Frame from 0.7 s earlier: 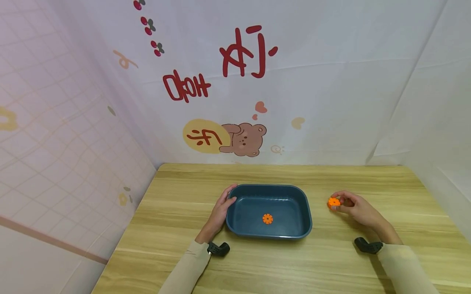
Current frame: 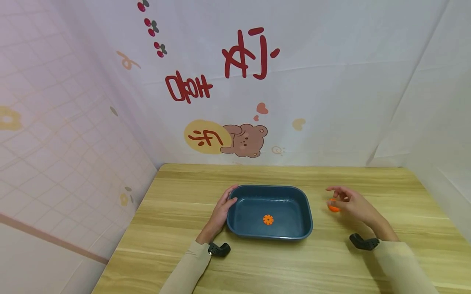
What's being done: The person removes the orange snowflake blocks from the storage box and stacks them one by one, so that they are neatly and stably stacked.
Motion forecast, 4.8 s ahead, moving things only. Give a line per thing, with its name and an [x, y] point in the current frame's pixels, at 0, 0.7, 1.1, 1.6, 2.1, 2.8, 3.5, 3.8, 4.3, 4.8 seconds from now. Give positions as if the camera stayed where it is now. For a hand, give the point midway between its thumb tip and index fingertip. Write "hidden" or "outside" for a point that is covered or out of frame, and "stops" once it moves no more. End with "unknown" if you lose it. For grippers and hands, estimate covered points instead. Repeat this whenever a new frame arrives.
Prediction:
orange snowflake block: [269, 220] [269, 220] [269, 220] [269, 220] [269, 220] [268, 221] [270, 222] [269, 216] [275, 201] [288, 194]
right hand: [329, 197] [293, 191] [273, 199] [265, 210] [266, 219] [270, 222] [271, 221] [273, 216] [274, 200] [287, 195]

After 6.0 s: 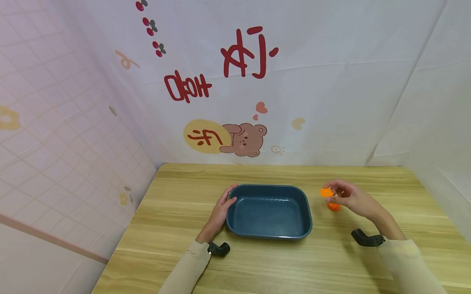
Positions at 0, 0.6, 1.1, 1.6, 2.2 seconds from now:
orange snowflake block: [327, 192] [334, 199] stops
right hand: [329, 196] [336, 201] stops

